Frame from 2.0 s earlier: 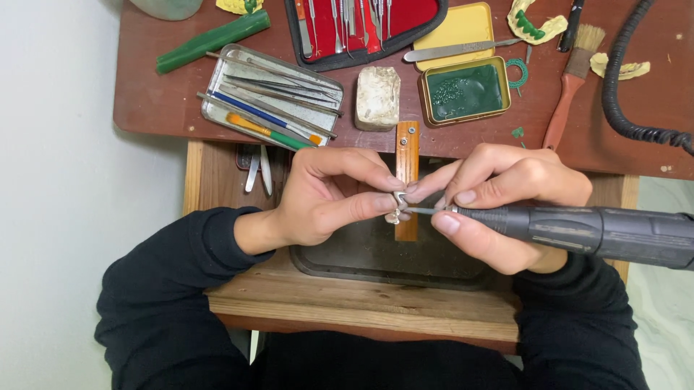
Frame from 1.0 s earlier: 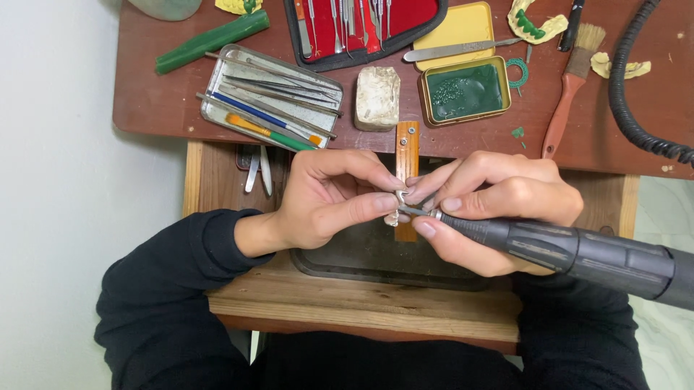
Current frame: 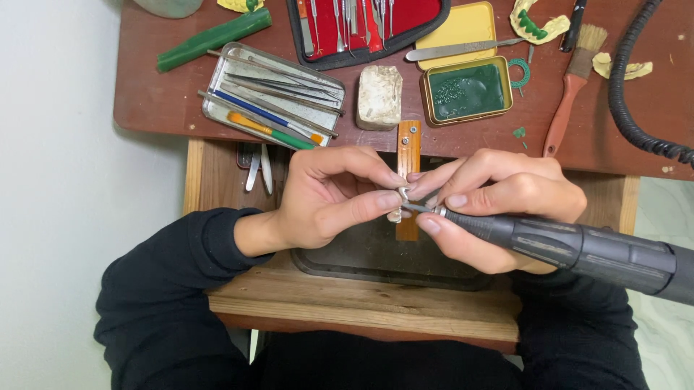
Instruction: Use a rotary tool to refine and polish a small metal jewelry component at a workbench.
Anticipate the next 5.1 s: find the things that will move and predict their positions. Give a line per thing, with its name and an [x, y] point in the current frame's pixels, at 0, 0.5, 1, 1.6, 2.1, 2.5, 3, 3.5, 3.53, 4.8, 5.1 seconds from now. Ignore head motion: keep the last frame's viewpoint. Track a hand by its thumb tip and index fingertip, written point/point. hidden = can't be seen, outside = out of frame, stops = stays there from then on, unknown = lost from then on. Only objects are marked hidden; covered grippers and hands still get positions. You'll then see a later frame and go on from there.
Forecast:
dark gray rotary tool: [566, 247] [567, 263] [567, 265] [567, 274] [568, 273] [569, 275] [568, 276] [570, 276] [570, 278] [570, 262] [571, 267]
left hand: [388, 205]/[394, 186] [386, 203]/[391, 186] [386, 204]/[389, 185] [386, 204]/[391, 187] [389, 204]/[390, 187] [389, 207]/[390, 189] [389, 207]/[390, 189] [389, 206]/[390, 188] [389, 206]/[391, 189] [388, 200]/[395, 182] [384, 198]/[396, 167]

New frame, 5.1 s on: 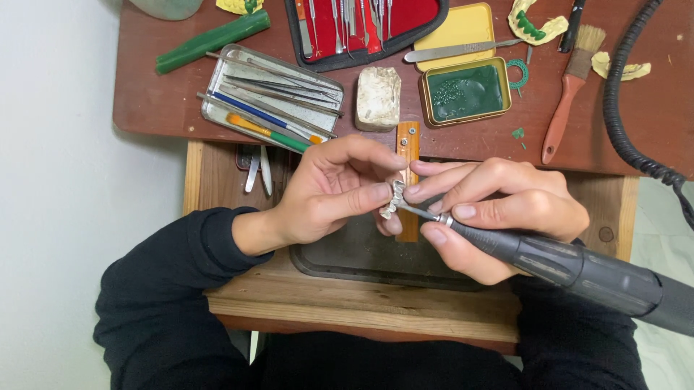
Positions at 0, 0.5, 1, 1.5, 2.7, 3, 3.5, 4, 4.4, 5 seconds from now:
dark gray rotary tool: [570, 268] [572, 290] [570, 273] [571, 274] [570, 281] [572, 284] [570, 285] [578, 273] [578, 269] [575, 255]
small silver dental grill: [394, 199] [393, 197] [394, 195] [397, 204] [395, 213] [394, 214] [394, 215] [393, 213] [393, 211] [391, 199]
left hand: [382, 198]/[394, 167] [381, 207]/[385, 179] [373, 200]/[379, 183] [383, 228]/[375, 209] [382, 236]/[371, 222] [383, 239]/[370, 223] [382, 238]/[369, 226] [378, 236]/[368, 220] [379, 237]/[368, 216] [384, 203]/[370, 170]
right hand: [431, 231]/[473, 218] [431, 237]/[480, 229] [440, 230]/[484, 220] [429, 230]/[474, 223] [422, 236]/[464, 225] [423, 239]/[468, 229] [421, 237]/[466, 228] [438, 244]/[482, 228] [447, 236]/[490, 219] [448, 225]/[487, 209]

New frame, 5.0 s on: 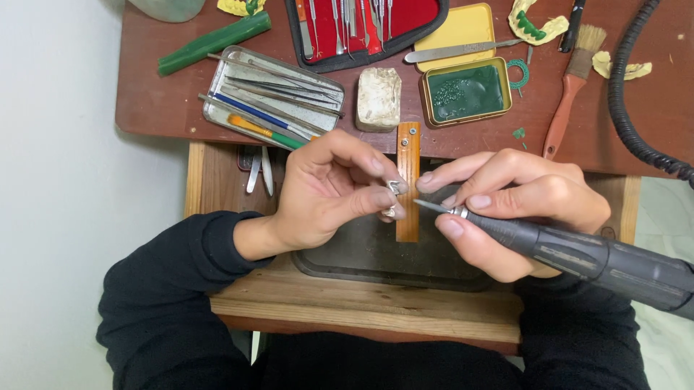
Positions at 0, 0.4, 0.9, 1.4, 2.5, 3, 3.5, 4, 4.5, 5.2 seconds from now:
dark gray rotary tool: [577, 253] [572, 261] [568, 238] [564, 232] [558, 293] [568, 245] [569, 238] [573, 238] [567, 244] [570, 232]
small silver dental grill: [391, 199] [395, 194] [402, 206] [404, 204] [399, 216] stops
left hand: [384, 203]/[370, 170] [388, 225]/[392, 170] [393, 226]/[400, 190] [396, 224]/[404, 188] [400, 226]/[397, 206] [399, 226]/[397, 201] [398, 227]/[396, 198] [396, 226]/[391, 201] [396, 222]/[395, 197] [397, 227]/[401, 197]
right hand: [449, 225]/[488, 208] [440, 230]/[480, 212] [433, 224]/[476, 221] [422, 216]/[468, 216] [413, 232]/[451, 240] [425, 223]/[467, 226] [429, 223]/[469, 223] [440, 224]/[479, 217] [426, 222]/[472, 223] [423, 217]/[467, 216]

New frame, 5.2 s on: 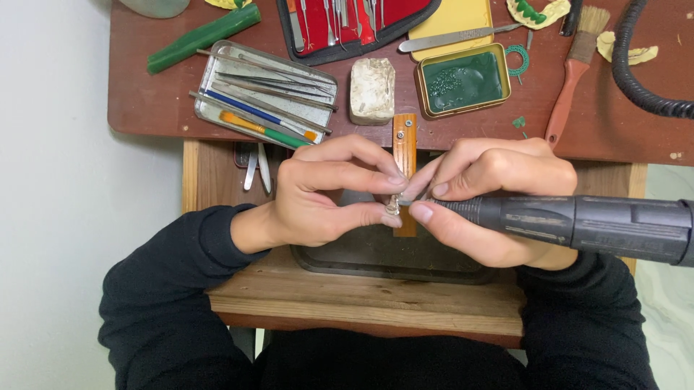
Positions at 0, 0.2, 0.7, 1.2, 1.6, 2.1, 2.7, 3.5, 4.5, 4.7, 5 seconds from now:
dark gray rotary tool: [566, 221] [565, 215] [568, 186] [567, 178] [578, 186] [569, 294] [563, 247] [558, 268] [562, 261] [563, 255] [564, 253]
small silver dental grill: [394, 204] [394, 204] [399, 208] [400, 206] [398, 209] [392, 213] [392, 215] [391, 217] [391, 224] stops
left hand: [393, 220]/[395, 189] [392, 221]/[396, 189] [396, 222]/[404, 193] [396, 222]/[408, 193] [392, 224]/[400, 191] [393, 226]/[379, 209] [391, 219]/[382, 209] [392, 223]/[381, 219] [391, 228]/[381, 229] [391, 227]/[380, 231] [388, 227]/[381, 235]
right hand: [417, 209]/[461, 207] [419, 207]/[461, 208] [420, 205]/[461, 202] [421, 204]/[454, 199] [442, 211]/[477, 200] [426, 238]/[462, 238] [423, 221]/[456, 223] [418, 224]/[454, 229] stops

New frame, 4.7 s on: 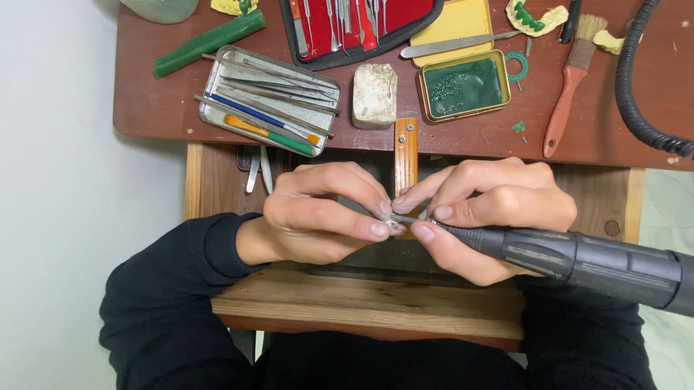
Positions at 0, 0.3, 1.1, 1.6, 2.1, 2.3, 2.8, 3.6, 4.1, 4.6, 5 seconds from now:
dark gray rotary tool: [564, 257] [565, 255] [567, 243] [565, 250] [563, 255] [564, 253] [566, 251] [569, 250] [568, 251] [582, 228] [578, 229]
left hand: [391, 227]/[380, 231] [389, 226]/[382, 234] [391, 232]/[384, 236] [390, 233]/[385, 238] [387, 230]/[382, 236] [388, 229]/[383, 235] [390, 228]/[382, 234] [392, 223]/[381, 224] [393, 222]/[382, 219] [397, 229]/[383, 220] [394, 231]/[382, 206]
right hand: [418, 225]/[459, 230] [418, 225]/[459, 230] [427, 224]/[463, 220] [421, 224]/[460, 227] [413, 226]/[455, 229] [412, 225]/[451, 226] [415, 228]/[455, 229] [416, 225]/[458, 227] [413, 224]/[453, 225] [443, 224]/[474, 216] [437, 224]/[468, 214]

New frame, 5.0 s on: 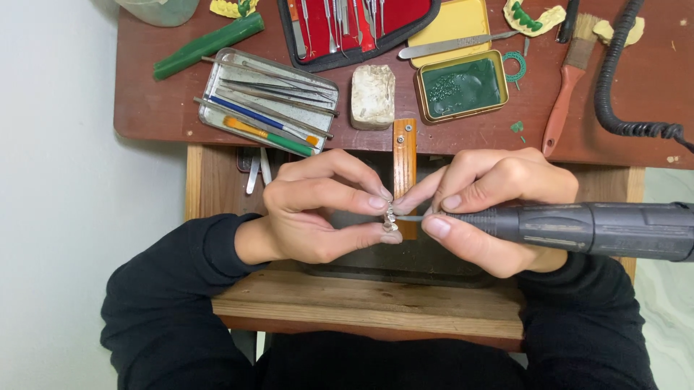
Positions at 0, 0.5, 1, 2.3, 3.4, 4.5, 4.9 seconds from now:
dark gray rotary tool: [570, 226] [565, 237] [565, 243] [573, 233] [568, 239] [573, 206] [568, 212]
left hand: [391, 232]/[378, 207] [388, 226]/[381, 205] [392, 226]/[379, 210] [391, 230]/[377, 211] [388, 228]/[382, 208] [391, 228]/[393, 198] [393, 227]/[395, 197]
right hand: [433, 224]/[462, 213] [419, 223]/[459, 219] [419, 220]/[456, 220] [433, 226]/[464, 216] [416, 223]/[459, 224] [430, 215]/[465, 210] [422, 215]/[458, 216]

